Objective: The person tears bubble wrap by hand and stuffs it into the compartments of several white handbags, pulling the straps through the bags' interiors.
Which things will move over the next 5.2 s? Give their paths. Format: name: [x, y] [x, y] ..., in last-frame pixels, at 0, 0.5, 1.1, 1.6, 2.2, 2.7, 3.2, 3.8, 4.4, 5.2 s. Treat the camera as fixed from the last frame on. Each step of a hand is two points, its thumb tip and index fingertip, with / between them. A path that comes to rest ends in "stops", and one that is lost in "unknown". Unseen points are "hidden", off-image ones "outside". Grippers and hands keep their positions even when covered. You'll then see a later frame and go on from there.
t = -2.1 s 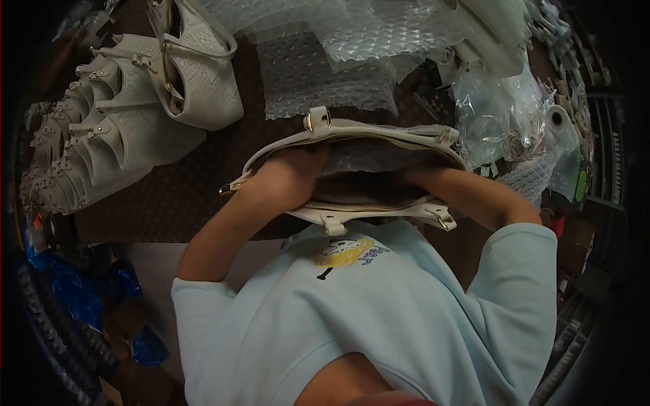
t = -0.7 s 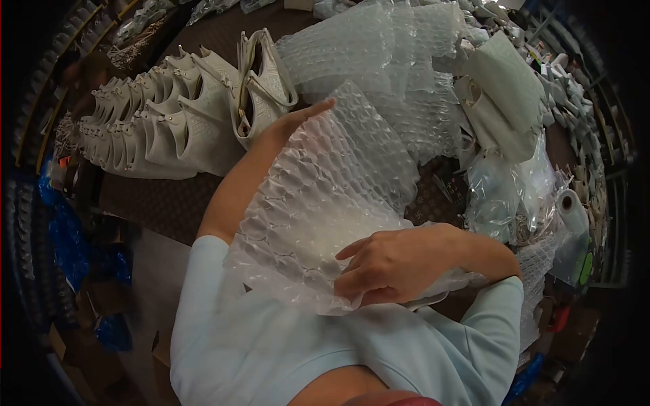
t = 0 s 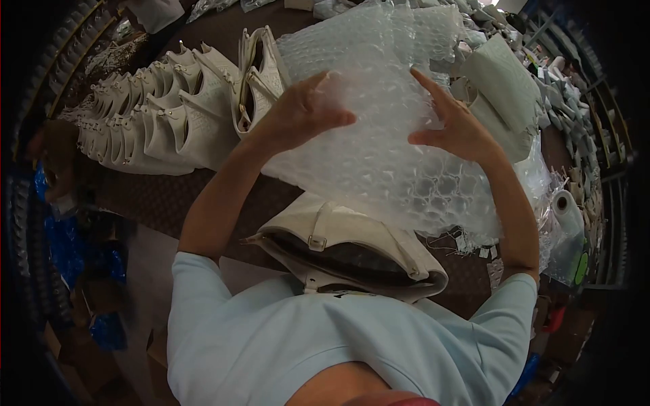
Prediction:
white handbag: [347, 252] [348, 249] [339, 240] [354, 244] [355, 237] [364, 224] [372, 226] [369, 226] [356, 228] [369, 228]
clear bubble wrap sheet: [381, 152] [456, 163] [415, 174] [411, 179] [385, 181] [346, 217] [358, 219] [352, 221] [350, 220] [357, 236]
left hand: [349, 123]/[343, 90] [311, 242]/[305, 235] [336, 240]/[318, 238] [355, 247]/[362, 237] [294, 222]/[299, 208] [323, 221]/[316, 183] [306, 205]/[315, 196] [320, 212]/[321, 200] [309, 217]/[321, 204] [304, 214]/[317, 217]
right hand: [415, 129]/[417, 97] [518, 202]/[520, 168] [407, 219]/[398, 202] [409, 221]/[402, 197] [364, 228]/[361, 211] [307, 239]/[298, 233] [361, 248]/[361, 239] [311, 226]/[302, 227] [377, 260]/[375, 253] [414, 244]/[412, 240]

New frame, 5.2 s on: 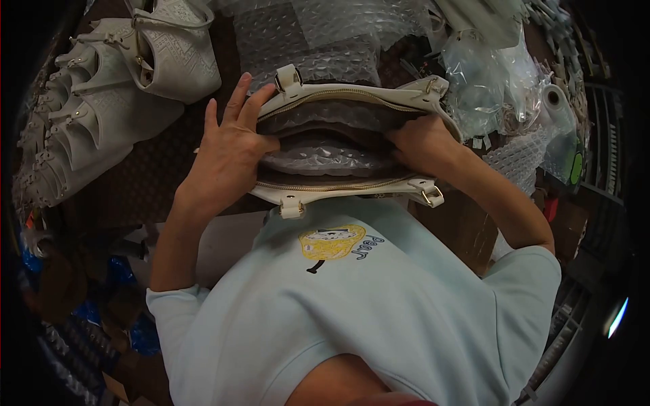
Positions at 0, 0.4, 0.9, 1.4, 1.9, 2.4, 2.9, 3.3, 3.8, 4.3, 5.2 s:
white handbag: [340, 142] [350, 148] [364, 154] [341, 148] [334, 145] [330, 129] [275, 199] [370, 326] [324, 192] [328, 175] [334, 170]
clear bubble wrap sheet: [327, 159] [336, 161] [325, 166] [316, 171] [316, 163] [357, 147] hidden hidden hidden hidden [348, 201]
clear bubble wrap sheet: [330, 115] [345, 124] [373, 125] [337, 123] [325, 117] [356, 112] hidden hidden hidden hidden [341, 140]
left hand: [250, 153]/[267, 150] [266, 152]/[284, 142] [290, 141]/[318, 118] [253, 146]/[288, 120] [242, 132]/[259, 108] [295, 77]/[287, 113] outside/[427, 294] outside/[321, 385] [305, 226]/[316, 208] [307, 203]/[297, 186] [306, 246]/[312, 185]
right hand: [402, 150]/[399, 144] [425, 150]/[422, 140] [313, 190]/[301, 181] [346, 177]/[326, 166] [366, 170]/[362, 160] [335, 208]/[329, 195] [512, 397]/[496, 405] [412, 154]/[371, 93] [363, 213]/[375, 210] [346, 186]/[338, 182] [296, 178]/[291, 178]

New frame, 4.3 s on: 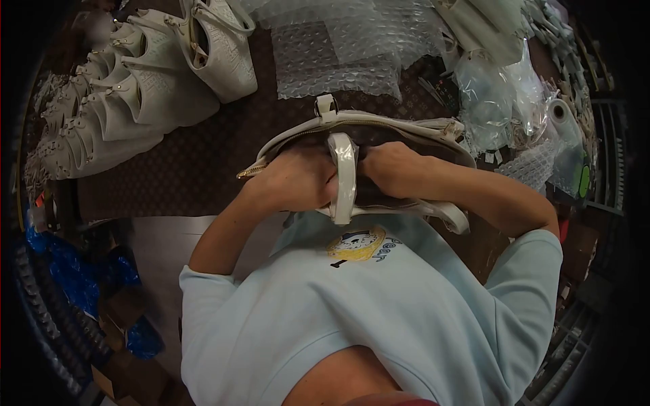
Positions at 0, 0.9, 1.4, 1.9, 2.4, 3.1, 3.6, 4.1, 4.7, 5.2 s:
white handbag: [361, 164] [366, 158] [377, 147] [375, 145] [442, 138] [379, 140] [369, 141] [366, 151] [374, 147] [383, 138]
clear bubble wrap sheet: hidden [377, 191] [366, 179] [373, 173] [416, 163] [382, 162] [381, 180] [380, 194] [375, 182] [385, 174]
clear bubble wrap sheet: hidden [372, 136] [374, 135] [377, 134] [409, 125] hidden hidden hidden [390, 140] [389, 133]
left hand: [344, 182]/[333, 171] [342, 219]/[346, 171] [346, 216]/[338, 179] [291, 113]/[318, 79] outside [353, 139]/[341, 142] [357, 165]/[343, 163] [348, 154]/[328, 160] [355, 151]/[332, 157] [348, 147]/[328, 153]
right hand: [376, 177]/[367, 175] [327, 172]/[321, 174] [378, 172]/[376, 170] [428, 92]/[414, 123] [543, 105]/[495, 65] [382, 136]/[375, 125] [364, 158]/[363, 154] [373, 182]/[368, 182] [468, 232]/[432, 169] [423, 157]/[473, 99]

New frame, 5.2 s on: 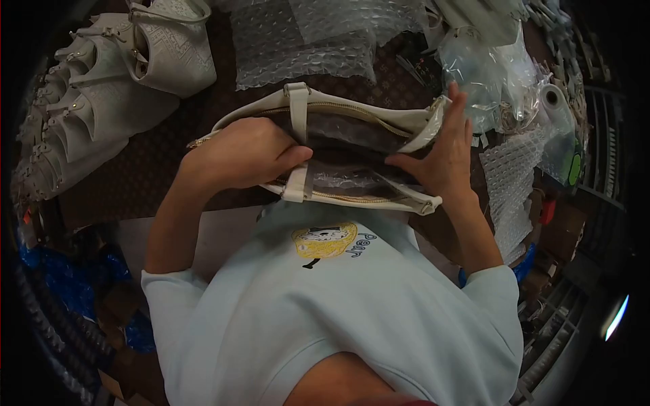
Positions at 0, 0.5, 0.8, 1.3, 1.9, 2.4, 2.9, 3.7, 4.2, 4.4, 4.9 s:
white handbag: [335, 150] [334, 141] [332, 166] [341, 160] [353, 121] hidden outside outside stops
white handbag: [173, 46] [173, 46] [173, 46] [173, 46] [173, 46] [173, 46] [173, 46] [190, 69] [300, 160] [308, 145] [319, 149]
clear bubble wrap sheet: [345, 181] [342, 174] [332, 191] [335, 188] [366, 165] hidden hidden hidden hidden hidden hidden
clear bubble wrap sheet: [350, 132] [342, 125] [337, 142] [341, 146] [362, 118] hidden hidden hidden hidden hidden hidden
left hand: [301, 153]/[281, 158] [248, 123]/[245, 94] [280, 138]/[278, 75] [274, 157]/[271, 82] [240, 43]/[262, 29] [184, 100]/[193, 81] [123, 99]/[99, 96] [129, 177]/[117, 154] [229, 225]/[244, 221] [273, 156]/[272, 156] [298, 171]/[314, 159]
right hand: [394, 155]/[457, 91] [413, 138]/[436, 83] [393, 168]/[417, 94] [419, 163]/[421, 132] [442, 152]/[438, 149] unknown

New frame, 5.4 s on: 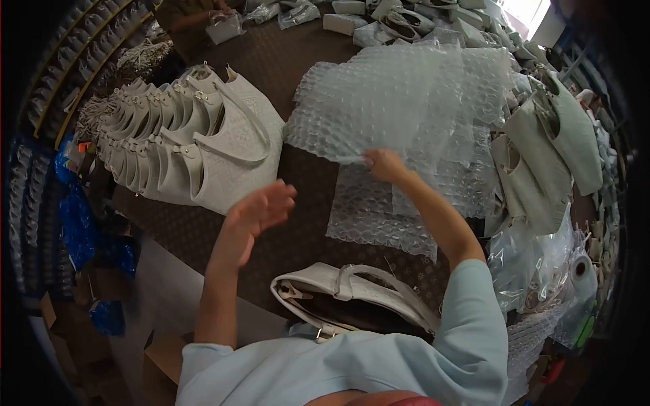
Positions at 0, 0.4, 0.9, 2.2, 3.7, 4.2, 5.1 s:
white handbag: [355, 302] [355, 302] [355, 302] [351, 347] [341, 345] [350, 334] [355, 336]
clear bubble wrap sheet: [366, 107] [374, 189] [352, 146] [394, 285] [380, 283] [372, 297] [380, 292]
left hand: [261, 196]/[279, 182] [306, 192]/[306, 188] [355, 163]/[356, 150] [342, 310]/[359, 302] [338, 327]/[316, 328] [334, 325]/[308, 331] [334, 325]/[326, 323]
right hand: [369, 162]/[362, 155] [412, 177]/[424, 153] [358, 189]/[363, 162] [396, 333]/[384, 314] [338, 331]/[334, 326] [370, 383]/[349, 363] [316, 308]/[311, 308]

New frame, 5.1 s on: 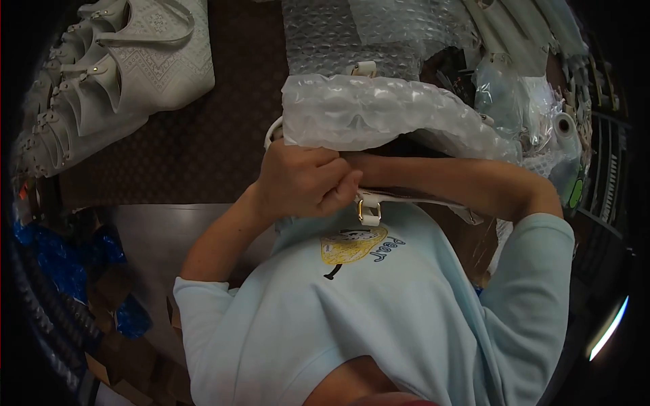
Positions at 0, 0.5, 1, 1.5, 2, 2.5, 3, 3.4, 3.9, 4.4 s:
white handbag: [381, 178] [389, 178] [396, 179] [389, 179] [385, 180] [410, 168] [410, 168] [410, 168] [410, 183] [405, 209]
clear bubble wrap sheet: [386, 117] [404, 161] [372, 194] [392, 174] [385, 174] [405, 169] [405, 169] [405, 169] [409, 179] hidden
clear bubble wrap sheet: [347, 36] [347, 36] [347, 36] [347, 36] [347, 36] [347, 39] [303, 74] [335, 26] [560, 85] [433, 126]
left hand: [345, 172]/[334, 175] [347, 151]/[306, 73] [327, 195]/[332, 168] [348, 199]/[349, 186] [333, 186]/[340, 169] [307, 96]/[308, 95] [266, 26]/[288, 37] [263, 25]/outside [382, 240]/[376, 228] [364, 213]/[378, 191]
right hand: [310, 162]/[302, 169] [421, 280]/[391, 256] [415, 185]/[386, 170] [433, 170]/[415, 149] [431, 180]/[410, 164] [382, 91]/[364, 57] [399, 139]/[379, 129] [411, 0]/outside [556, 133]/[573, 102] [458, 159]/[446, 130]

